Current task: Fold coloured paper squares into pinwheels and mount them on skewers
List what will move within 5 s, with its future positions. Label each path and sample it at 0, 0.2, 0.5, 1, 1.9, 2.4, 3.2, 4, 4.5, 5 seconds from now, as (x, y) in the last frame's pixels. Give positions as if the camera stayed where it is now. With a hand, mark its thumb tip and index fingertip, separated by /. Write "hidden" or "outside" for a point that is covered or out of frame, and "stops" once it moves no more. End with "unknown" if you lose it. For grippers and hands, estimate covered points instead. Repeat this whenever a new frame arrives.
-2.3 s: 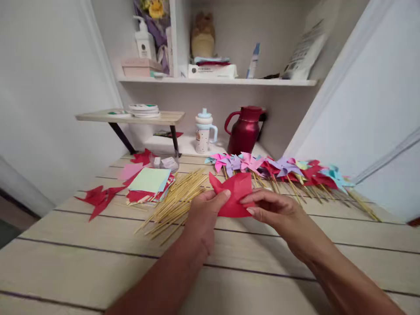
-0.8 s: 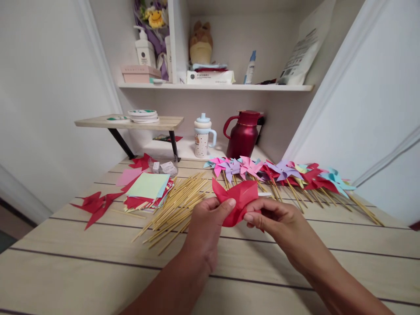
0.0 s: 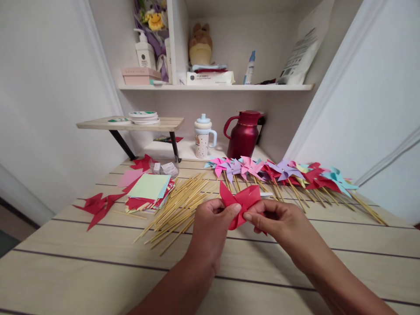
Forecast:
red paper pinwheel: (240, 205) (240, 205) (241, 205) (241, 207) (252, 208) (252, 206) (233, 204) (225, 198) (230, 202) (232, 204)
left hand: (244, 205)/(242, 207) (244, 206)/(242, 210) (246, 207)/(243, 213) (238, 206)/(240, 211) (252, 205)/(238, 181) (257, 210)/(251, 199) (232, 201)/(231, 205) (224, 195)/(219, 200) (229, 197)/(227, 206) (233, 201)/(234, 207)
right hand: (244, 213)/(251, 224) (243, 212)/(249, 222) (243, 212)/(249, 222) (259, 204)/(259, 180) (252, 208)/(252, 211) (250, 207)/(252, 208) (256, 197)/(249, 187) (256, 200)/(257, 186) (254, 207)/(251, 185) (250, 211)/(246, 209)

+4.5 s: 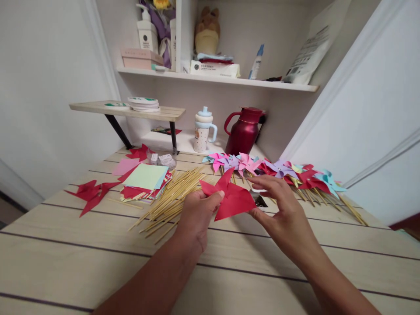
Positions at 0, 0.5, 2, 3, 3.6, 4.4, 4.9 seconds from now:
red paper pinwheel: (228, 196) (229, 198) (234, 200) (234, 199) (239, 200) (244, 206) (244, 202)
left hand: (227, 191)/(224, 200) (231, 195)/(231, 200) (238, 199)/(238, 202) (235, 197)/(235, 199) (241, 198)/(239, 199) (247, 202)/(248, 204) (245, 202)/(247, 199)
right hand: (250, 202)/(249, 181) (247, 206)/(243, 203) (246, 204)/(251, 213) (257, 190)/(256, 176) (246, 205)/(239, 193) (245, 205)/(245, 203) (247, 201)/(243, 200)

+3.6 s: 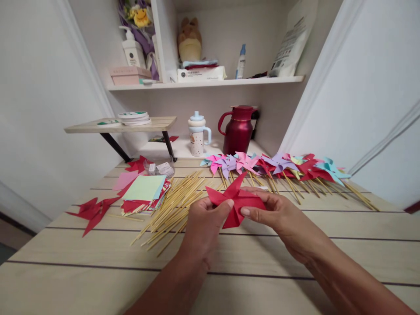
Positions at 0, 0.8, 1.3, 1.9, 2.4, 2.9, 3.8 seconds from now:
left hand: (236, 200)/(236, 201) (242, 203)/(244, 205) (240, 204)/(243, 201) (241, 203)/(242, 204) (230, 202)/(230, 208) (233, 204)/(234, 205) (234, 202)/(233, 200)
right hand: (240, 207)/(234, 195) (241, 207)/(242, 204) (242, 203)/(240, 202) (242, 207)/(244, 206) (251, 189)/(244, 180) (242, 197)/(243, 208) (250, 191)/(242, 199)

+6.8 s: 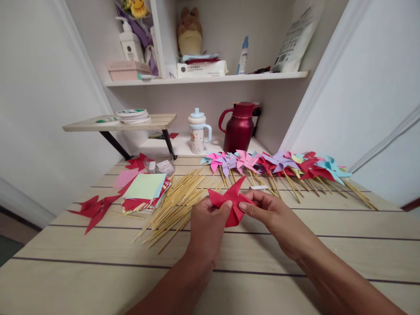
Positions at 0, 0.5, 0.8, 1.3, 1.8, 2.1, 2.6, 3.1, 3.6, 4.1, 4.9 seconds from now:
red paper pinwheel: (232, 201) (234, 203) (235, 199) (237, 201) (236, 200) (236, 201) (220, 196) (220, 193) (217, 192) stops
left hand: (232, 202)/(233, 203) (236, 202)/(236, 203) (231, 193)/(240, 194) (241, 203)/(239, 198) (238, 202)/(237, 199) (239, 203)/(237, 199) (222, 197)/(219, 204) (221, 195)/(220, 196) (220, 194)/(218, 193) (221, 196)/(220, 198) (219, 195)/(218, 200)
right hand: (239, 203)/(241, 208) (237, 204)/(244, 211) (240, 201)/(244, 208) (240, 202)/(244, 208) (241, 201)/(244, 208) (240, 202)/(244, 210) (256, 184)/(253, 182) (260, 181)/(254, 179) (274, 185)/(274, 187) (261, 196)/(259, 199) (261, 188)/(261, 194)

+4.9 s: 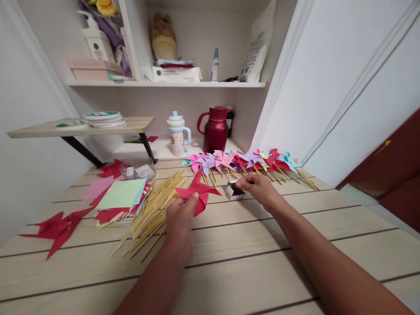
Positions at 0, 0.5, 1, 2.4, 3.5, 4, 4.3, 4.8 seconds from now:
right hand: (237, 183)/(238, 189) (236, 188)/(239, 192) (237, 184)/(242, 192) (226, 200)/(228, 204) (220, 217)/(222, 221) (228, 223)/(230, 223) (225, 222)/(228, 219) (223, 215)/(222, 216)

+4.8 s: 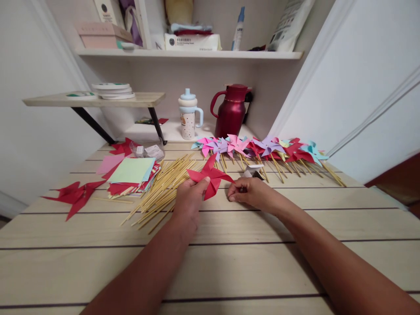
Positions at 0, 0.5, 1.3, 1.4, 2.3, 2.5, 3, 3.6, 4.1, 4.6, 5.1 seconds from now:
red paper pinwheel: (209, 177) (210, 177) (209, 176) (209, 176) (210, 177) (211, 177) (211, 178) (212, 178) (215, 180) (222, 184) (224, 184)
left hand: (211, 178)/(208, 185) (212, 179)/(209, 183) (210, 179)/(207, 184) (210, 178)/(207, 185) (214, 179)/(210, 182) (214, 179)/(209, 183) (215, 179)/(211, 184) (215, 180)/(213, 184) (217, 182)/(216, 181) (223, 185)/(221, 185) (222, 187)/(223, 188)
right hand: (230, 200)/(230, 200) (231, 193)/(233, 198) (230, 198)/(231, 201) (231, 197)/(231, 201) (237, 205)/(242, 206) (236, 204)/(240, 205) (236, 199)/(239, 201) (236, 197)/(240, 201) (236, 172)/(229, 175) (229, 186)/(228, 184) (228, 189)/(227, 190)

